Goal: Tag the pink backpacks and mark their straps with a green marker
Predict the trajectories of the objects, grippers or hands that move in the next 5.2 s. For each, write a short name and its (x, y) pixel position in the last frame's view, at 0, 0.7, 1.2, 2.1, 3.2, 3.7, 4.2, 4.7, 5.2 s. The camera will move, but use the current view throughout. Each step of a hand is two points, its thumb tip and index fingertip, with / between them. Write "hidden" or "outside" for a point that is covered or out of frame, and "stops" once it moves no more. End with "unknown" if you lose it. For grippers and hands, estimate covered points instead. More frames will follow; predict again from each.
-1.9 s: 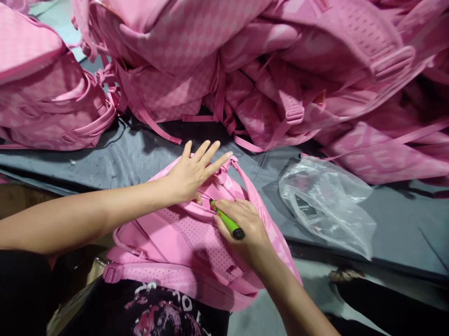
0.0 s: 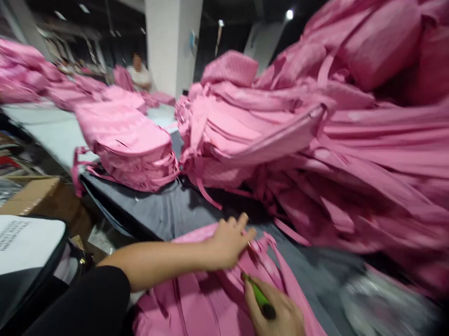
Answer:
green marker: (260, 297) (261, 296) (266, 298) (272, 295) (261, 291) (256, 296) (242, 290) (228, 274) (228, 272)
pink backpack: (217, 294) (230, 320) (229, 315) (232, 311) (240, 319) outside (238, 329) (227, 311) (226, 307)
left hand: (239, 254)/(253, 227) (235, 256)/(247, 222) (236, 254)/(247, 222) (238, 253)/(248, 222) (226, 258)/(251, 223) (217, 249)/(247, 228) (211, 246)/(227, 210) (208, 243)/(224, 212) (207, 242)/(225, 213)
right hand: (248, 283)/(246, 276) (250, 282)/(248, 277) (253, 279)/(249, 278) (257, 283)/(252, 276) (248, 278)/(246, 269) (247, 285)/(243, 275) (231, 281)/(230, 268) (219, 267)/(217, 254) (218, 267)/(213, 252)

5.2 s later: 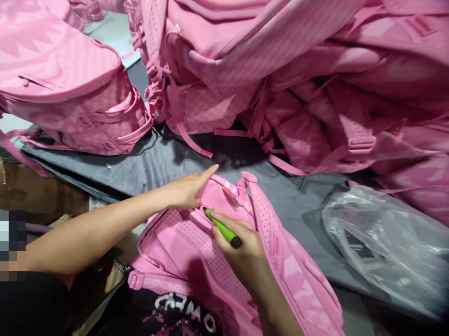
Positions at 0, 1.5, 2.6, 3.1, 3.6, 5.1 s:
green marker: (224, 230) (221, 227) outside (431, 296) (420, 282) (245, 220)
pink backpack: (224, 259) (222, 260) (210, 250) (240, 267) (217, 255) (211, 267)
small black tag: hidden hidden hidden hidden (381, 264) (219, 209)
left hand: (199, 201)/(216, 165) (199, 199)/(215, 167) (203, 195)/(214, 166) (204, 201)/(217, 167) (203, 199)/(214, 167) (192, 225)/(180, 192)
right hand: (213, 226)/(206, 212) (214, 223)/(207, 209) (389, 274)/(376, 261) unknown

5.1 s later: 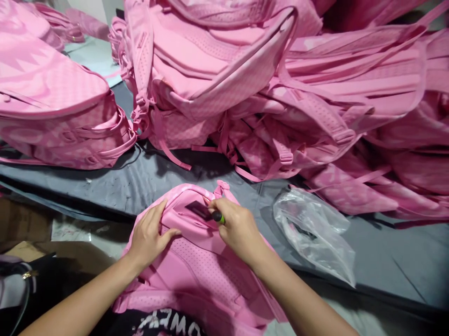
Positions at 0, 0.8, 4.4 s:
green marker: (220, 217) (183, 217) hidden
pink backpack: (196, 261) (191, 256) outside
pink backpack: (210, 65) (210, 65) (189, 39)
left hand: (178, 228)/(167, 199) (177, 226)/(166, 199) (73, 69)/(38, 24)
right hand: (222, 221)/(209, 217) (182, 221)/(179, 218) (191, 89)/(186, 81)

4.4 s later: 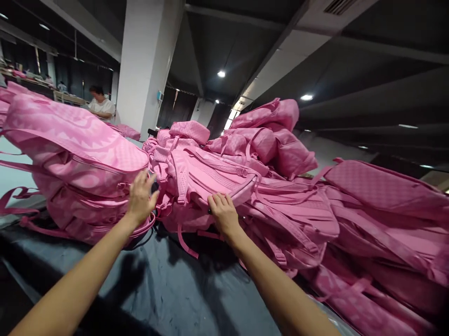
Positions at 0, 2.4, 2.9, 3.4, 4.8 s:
pink backpack: (210, 179) outside (218, 300) outside outside
left hand: (154, 189)/(149, 173) outside outside/(228, 335) (233, 317)/(234, 297) outside
right hand: (214, 207)/(210, 200) outside unknown

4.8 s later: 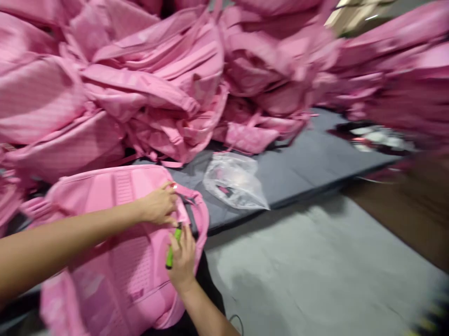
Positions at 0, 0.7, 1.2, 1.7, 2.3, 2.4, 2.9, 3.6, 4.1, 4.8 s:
green marker: (173, 247) (173, 247) (176, 245) (171, 245) (193, 218) (191, 222) (187, 215) (180, 206) (183, 203) (191, 244)
pink backpack: (119, 247) (146, 227) (138, 230) (138, 231) (123, 239) (124, 237) (120, 229) (119, 225) (119, 227) (109, 261)
left hand: (177, 224)/(170, 214) (175, 222)/(166, 213) (179, 218)/(167, 213) (157, 178)/(152, 177) (165, 217)/(161, 213) (165, 221)/(161, 214) (163, 217)/(159, 217) (161, 216)/(158, 216) (160, 215)/(159, 216) (159, 239)/(140, 225)
right hand: (172, 247)/(168, 235) (169, 248)/(170, 236) (171, 248)/(171, 235) (170, 245)/(171, 233) (177, 215)/(179, 220) (174, 216)/(179, 217) (170, 213)/(172, 216) (166, 208)/(170, 214) (164, 207)/(170, 215) (169, 235)/(175, 210)

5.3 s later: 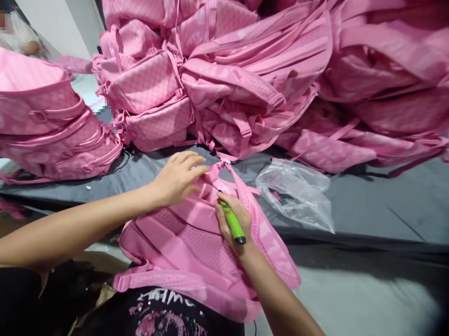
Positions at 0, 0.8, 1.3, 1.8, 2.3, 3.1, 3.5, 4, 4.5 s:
green marker: (232, 221) (224, 217) (221, 183) (206, 184) (225, 191) (206, 200) (203, 200) (206, 203) (206, 203)
pink backpack: (203, 243) (204, 233) (195, 228) (194, 231) (196, 223) (193, 222) (191, 221) (191, 222) (194, 224)
left hand: (199, 188)/(208, 173) (198, 199)/(214, 169) (197, 191)/(206, 163) (191, 189)/(204, 165) (193, 190)/(199, 166) (192, 186)/(198, 168) (192, 186)/(198, 168) (193, 186)/(198, 167) (189, 189)/(199, 167)
right hand: (215, 206)/(215, 196) (210, 208)/(209, 204) (212, 185)/(211, 172) (207, 194)/(203, 174) (217, 188)/(214, 182) (201, 198)/(198, 201) (200, 201)/(194, 201) (204, 203)/(196, 200) (204, 202)/(199, 199)

